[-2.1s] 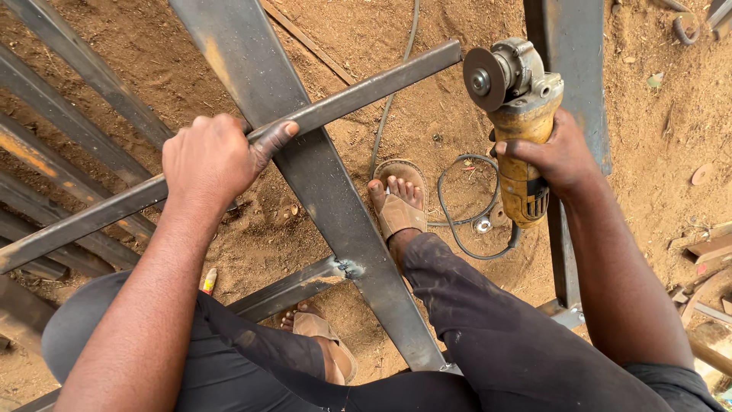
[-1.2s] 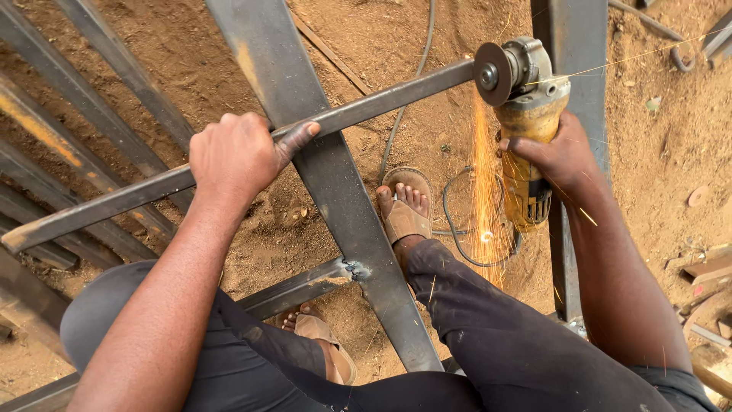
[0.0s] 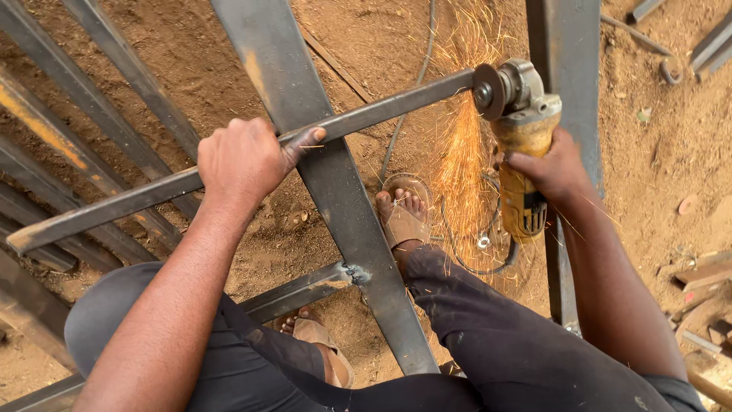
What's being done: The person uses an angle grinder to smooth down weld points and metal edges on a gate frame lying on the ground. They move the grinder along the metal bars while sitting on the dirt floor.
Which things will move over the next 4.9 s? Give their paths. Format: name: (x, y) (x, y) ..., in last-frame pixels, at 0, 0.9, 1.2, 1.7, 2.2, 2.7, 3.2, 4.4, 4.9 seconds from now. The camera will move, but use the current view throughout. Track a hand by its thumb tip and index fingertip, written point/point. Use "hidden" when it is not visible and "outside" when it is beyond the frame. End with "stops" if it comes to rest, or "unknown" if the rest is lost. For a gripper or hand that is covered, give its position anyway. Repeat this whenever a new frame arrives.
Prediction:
yellow angle grinder: (524, 147) (516, 149) (532, 123) (532, 118) (532, 112) (534, 122) (514, 152) (532, 172) (526, 155)
square steel tube: (245, 159) (256, 153) (249, 150) (251, 156) (248, 159) (247, 155) (254, 156) (263, 170) (261, 167)
left hand: (321, 138)/(257, 153) (319, 131)/(261, 152) (312, 128)/(260, 153) (322, 133)/(262, 151) (322, 135)/(261, 154) (323, 133)/(261, 150) (323, 133)/(263, 152) (327, 159)/(270, 159) (326, 154)/(266, 162)
right hand: (507, 157)/(515, 134) (496, 159)/(508, 134) (510, 144)/(522, 118) (511, 133)/(518, 108) (513, 125)/(520, 102) (514, 135)/(517, 112) (498, 161)/(505, 140) (511, 187)/(518, 159) (505, 172)/(511, 146)

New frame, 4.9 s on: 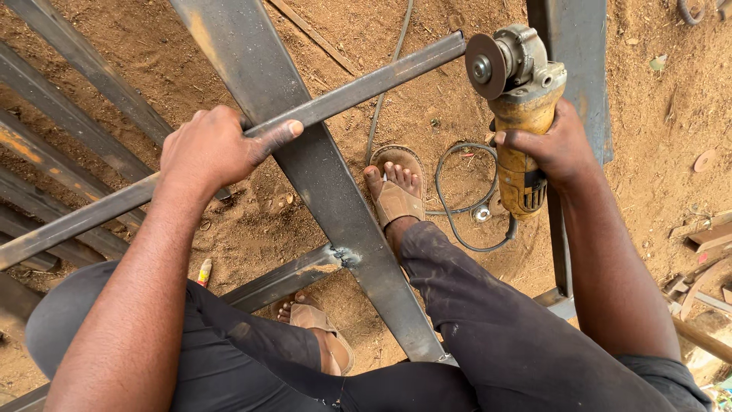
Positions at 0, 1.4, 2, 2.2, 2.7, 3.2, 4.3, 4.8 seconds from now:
yellow angle grinder: (523, 118) (519, 119) (517, 121) (518, 122) (518, 121) (519, 120) (519, 126) (508, 148)
square steel tube: (230, 151) (219, 157) (217, 158) (216, 157) (214, 158) (213, 158) (212, 159) (224, 163)
right hand: (499, 139)/(506, 109) (501, 133)/(509, 103) (496, 133)/(507, 105) (495, 134)/(506, 105) (491, 133)/(506, 104) (493, 134)/(506, 105) (495, 139)/(510, 113) (491, 157)/(502, 128)

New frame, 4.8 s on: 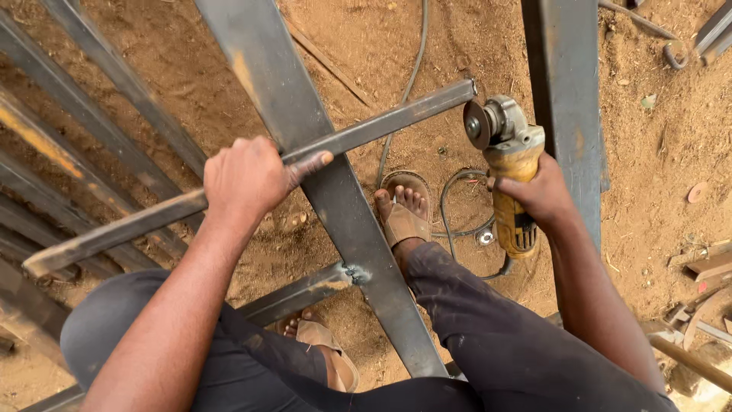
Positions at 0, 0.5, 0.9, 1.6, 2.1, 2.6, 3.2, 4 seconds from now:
yellow angle grinder: (512, 173) (528, 150) (528, 142) (527, 138) (526, 139) (517, 156) (525, 143) (535, 176)
square steel tube: (250, 177) (252, 172) (251, 173) (246, 174) (242, 174) (249, 172) (249, 173) (274, 173)
left hand: (329, 160)/(265, 170) (329, 157)/(264, 169) (331, 157)/(265, 169) (332, 157)/(266, 168) (332, 156)/(266, 166) (330, 157)/(265, 170) (332, 159)/(266, 168) (320, 167)/(280, 169)
right hand: (497, 180)/(507, 154) (504, 163)/(515, 137) (508, 155)/(517, 130) (504, 152)/(519, 125) (503, 152)/(519, 128) (499, 166)/(509, 141) (504, 155)/(516, 128) (519, 186)/(522, 162)

